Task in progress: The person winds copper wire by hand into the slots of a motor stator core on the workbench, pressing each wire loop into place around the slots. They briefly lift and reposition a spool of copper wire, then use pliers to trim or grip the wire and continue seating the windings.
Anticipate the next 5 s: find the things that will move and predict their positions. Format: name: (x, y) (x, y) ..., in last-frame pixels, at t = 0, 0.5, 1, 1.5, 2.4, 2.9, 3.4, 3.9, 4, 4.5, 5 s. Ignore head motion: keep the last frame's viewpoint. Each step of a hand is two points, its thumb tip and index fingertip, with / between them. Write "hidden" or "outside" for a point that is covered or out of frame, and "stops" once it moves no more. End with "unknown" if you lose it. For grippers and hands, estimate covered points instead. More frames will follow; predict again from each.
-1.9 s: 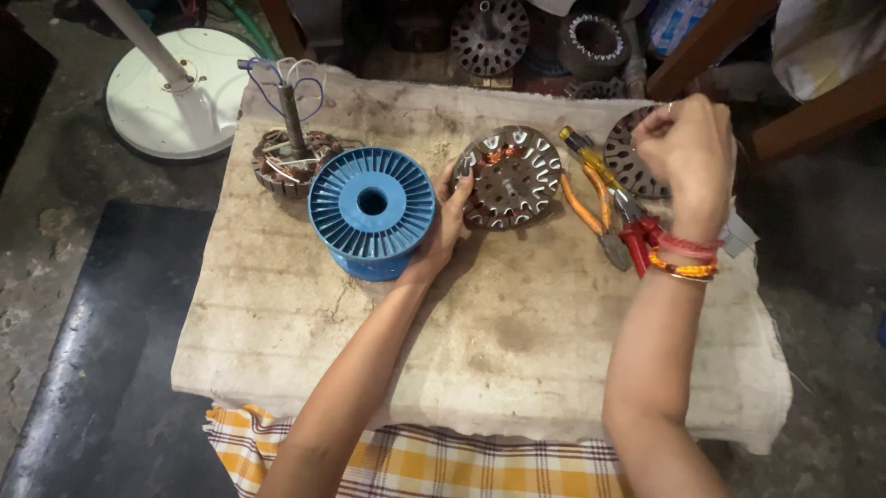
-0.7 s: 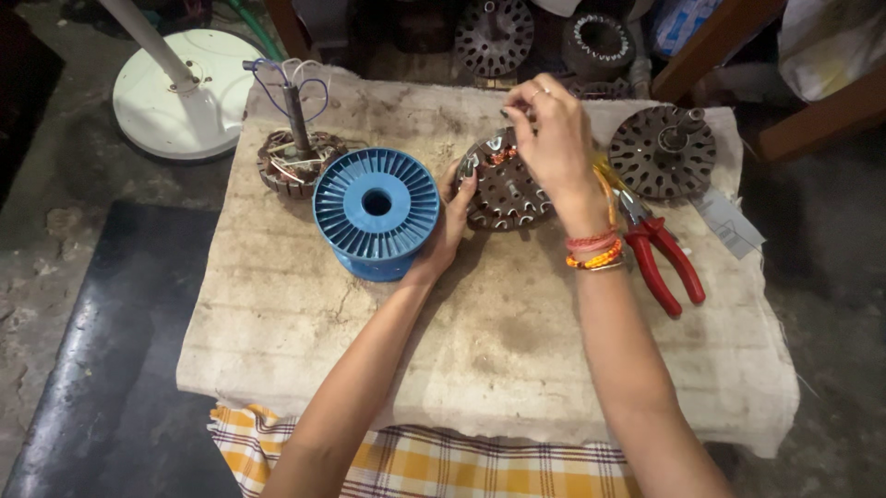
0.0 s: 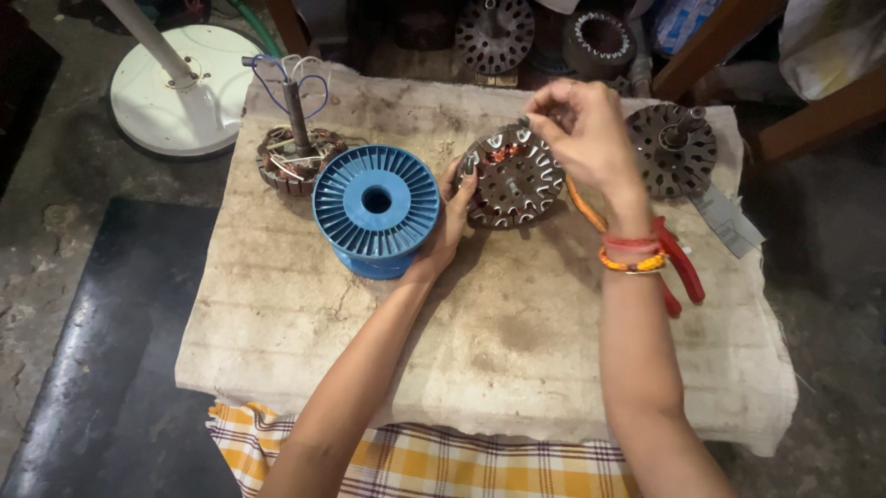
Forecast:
right hand: (532, 121)/(526, 116) (525, 123)/(521, 116) (654, 155)/(650, 157) (555, 159)/(557, 132) (535, 98)/(532, 94) (525, 85)/(517, 80) (614, 129)/(606, 131) (573, 118)/(555, 87) (552, 144)/(544, 113) (553, 124)/(546, 116) (524, 105)/(517, 98)

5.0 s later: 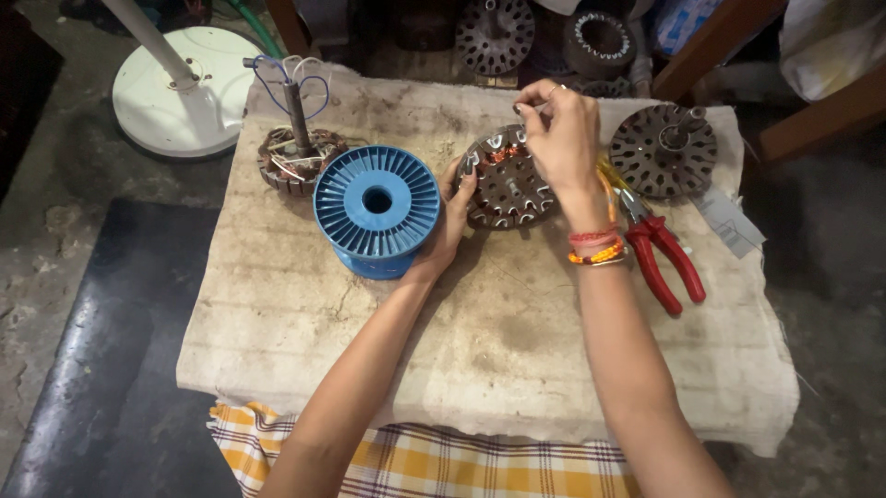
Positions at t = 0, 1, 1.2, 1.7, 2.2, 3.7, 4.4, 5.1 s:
right hand: (523, 106)/(516, 99) (546, 101)/(545, 86) (611, 101)/(605, 83) (589, 118)/(594, 88) (557, 135)/(548, 124) (514, 150)/(505, 142) (643, 156)/(637, 153) (556, 138)/(556, 125)

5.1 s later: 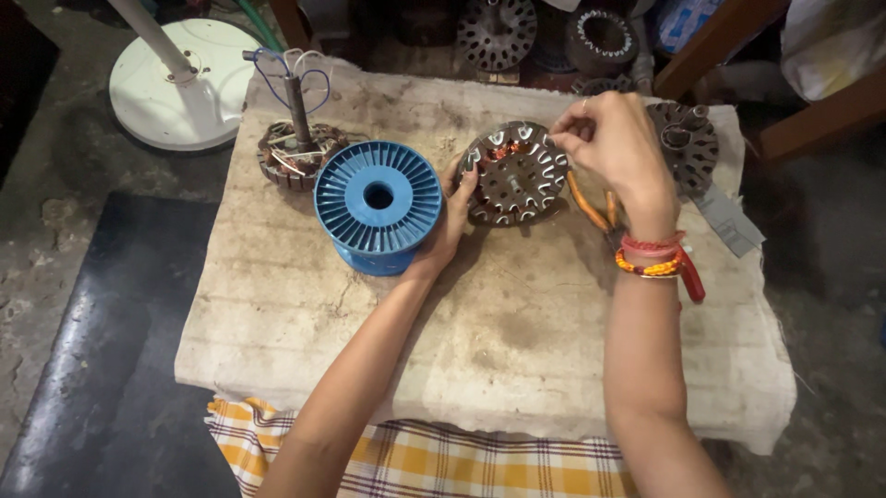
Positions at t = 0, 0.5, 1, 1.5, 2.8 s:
right hand: (558, 136)/(558, 122) (528, 104)/(529, 97) (524, 110)/(522, 108) (598, 157)/(596, 151) (551, 108)/(550, 103)

